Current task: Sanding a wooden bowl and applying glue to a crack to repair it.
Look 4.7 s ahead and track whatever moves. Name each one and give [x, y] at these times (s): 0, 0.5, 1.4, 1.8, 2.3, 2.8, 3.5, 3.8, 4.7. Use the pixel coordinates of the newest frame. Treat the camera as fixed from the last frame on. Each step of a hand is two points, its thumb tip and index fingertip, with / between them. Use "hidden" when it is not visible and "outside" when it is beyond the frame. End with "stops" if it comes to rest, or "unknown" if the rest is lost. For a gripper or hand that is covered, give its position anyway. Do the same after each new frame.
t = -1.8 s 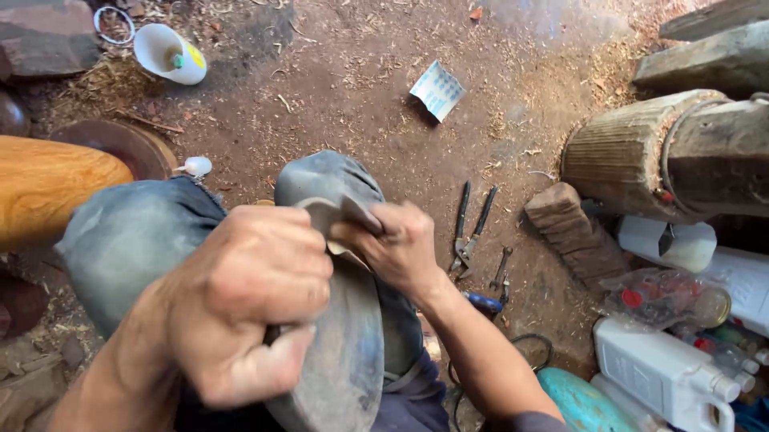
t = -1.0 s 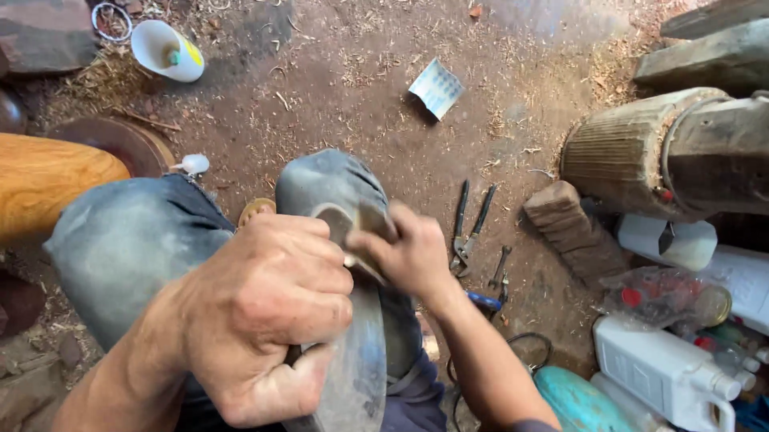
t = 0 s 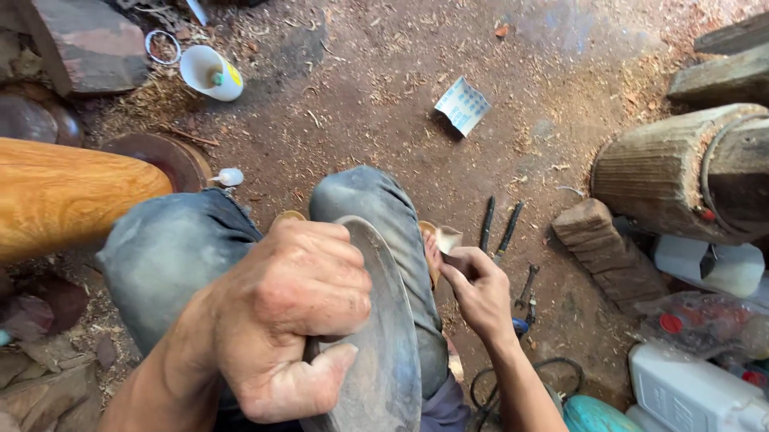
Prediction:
dark wooden bowl: [370, 338] [370, 328] [366, 362] [371, 361] [383, 369] [369, 369] [334, 301] [324, 312] [294, 350]
folded piece of sandpaper: [447, 244] [400, 234] [393, 314] [400, 295] [412, 271] [401, 329] [444, 251] [371, 260] [348, 375]
left hand: [350, 355]/[301, 335] [359, 344]/[315, 323] [368, 326]/[336, 314] [379, 327]/[344, 315] [386, 342]/[353, 324] [378, 342]/[352, 324] [356, 392]/[294, 371] [340, 362]/[358, 276] outside/[277, 389]
right hand: [444, 269]/[450, 257] [403, 273]/[421, 273] [404, 322]/[387, 292] [408, 314]/[391, 283] [412, 313]/[395, 289] [418, 329]/[393, 303] [463, 280]/[437, 253] [397, 272]/[366, 246] [374, 379]/[337, 352]

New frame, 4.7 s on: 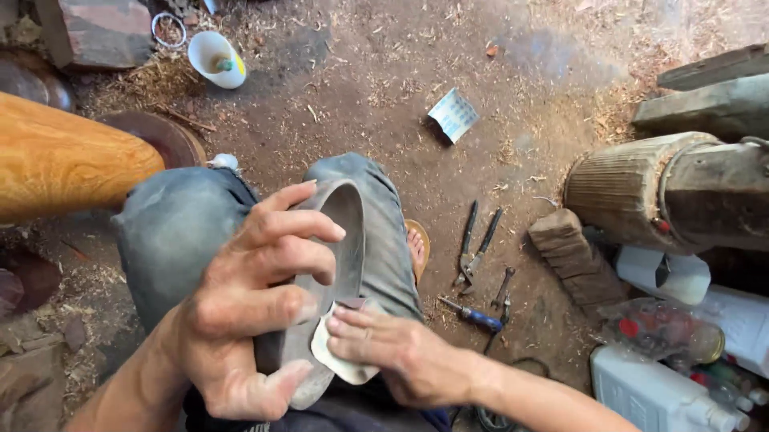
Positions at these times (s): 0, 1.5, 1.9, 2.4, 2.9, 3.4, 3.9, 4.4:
dark wooden bowl: [315, 292] [295, 305] [292, 315] [280, 330] [286, 315] [272, 275] [272, 277] [296, 273]
folded piece of sandpaper: [344, 343] [346, 353] [343, 339] [375, 275] [292, 228] [294, 199] [293, 278] [325, 198]
left hand: [302, 364]/[297, 326] [267, 385]/[264, 358] [263, 397]/[270, 366] [231, 384]/[251, 284] [226, 333]/[244, 251] [234, 266]/[238, 188] [235, 290]/[235, 205] [239, 279]/[263, 195]
right hand: [369, 347]/[334, 323] [370, 369]/[335, 343] [364, 364]/[335, 331] [382, 311]/[375, 270] [283, 241]/[281, 222] [291, 220]/[285, 215] [303, 286]/[299, 286] [320, 229]/[310, 214]

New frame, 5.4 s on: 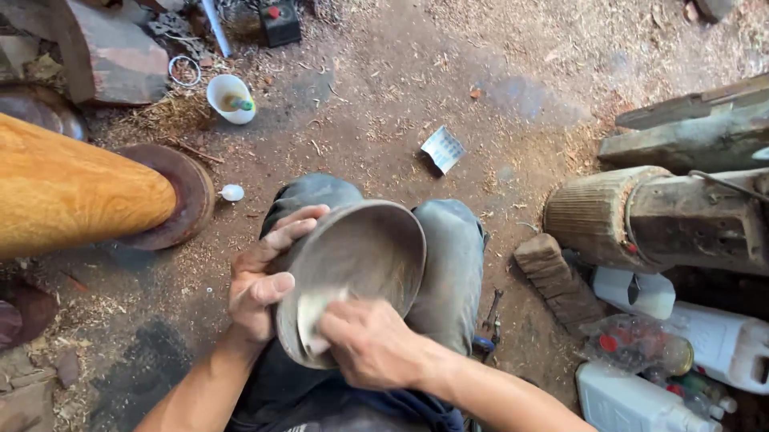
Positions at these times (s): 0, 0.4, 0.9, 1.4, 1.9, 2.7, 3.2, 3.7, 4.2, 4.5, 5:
dark wooden bowl: [352, 282] [344, 280] [348, 284] [348, 284] [341, 296] [348, 296] [353, 299] [369, 296] [356, 298] [353, 307] [351, 313]
folded piece of sandpaper: [317, 317] [367, 307] [370, 325] [299, 330] [369, 244] [312, 321] [325, 327] [375, 296] [390, 242] [376, 279] [356, 335]
left hand: [287, 286]/[312, 228] [285, 286]/[313, 230] [285, 298]/[313, 244] [289, 292]/[314, 237] [294, 295]/[313, 233] [311, 303]/[327, 244] [302, 303]/[318, 253] [337, 302]/[348, 253] [318, 284]/[334, 239] [310, 299]/[328, 259] [301, 313]/[319, 273]
right hand: [351, 321]/[332, 307] [377, 341]/[355, 332] [379, 357]/[364, 349] [331, 351]/[316, 340] [367, 272]/[359, 264] [316, 318]/[321, 313] [353, 347]/[332, 331] [375, 319]/[372, 314] [373, 283]/[362, 268] [337, 325]/[330, 323] [361, 385]/[341, 367]

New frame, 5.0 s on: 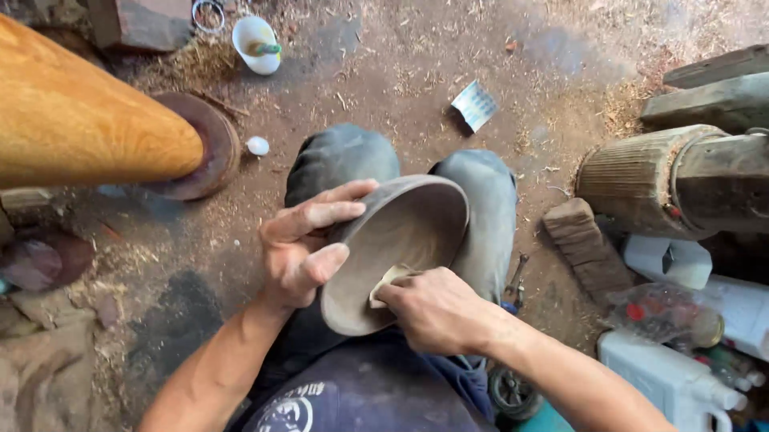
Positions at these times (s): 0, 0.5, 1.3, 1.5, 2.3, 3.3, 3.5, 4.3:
dark wooden bowl: [394, 253] [403, 256] [386, 196] [374, 218] [411, 237] [405, 170] [405, 157] [337, 148]
folded piece of sandpaper: [389, 286] [355, 281] [500, 221] [388, 226] [345, 255] hidden hidden hidden
left hand: [344, 249]/[361, 211] [347, 304]/[391, 202] [358, 213]/[349, 161] [309, 248]/[311, 181] [331, 236]/[335, 202] [342, 91]/[355, 59] [369, 128]/[376, 54] [279, 115]/[293, 126]
right hand: [394, 333]/[374, 316] [360, 288]/[360, 291] [494, 237]/[503, 217] [396, 244]/[404, 247] [345, 297]/[353, 303] [458, 143]/[445, 144] [473, 114]/[420, 135] [390, 113]/[382, 102]

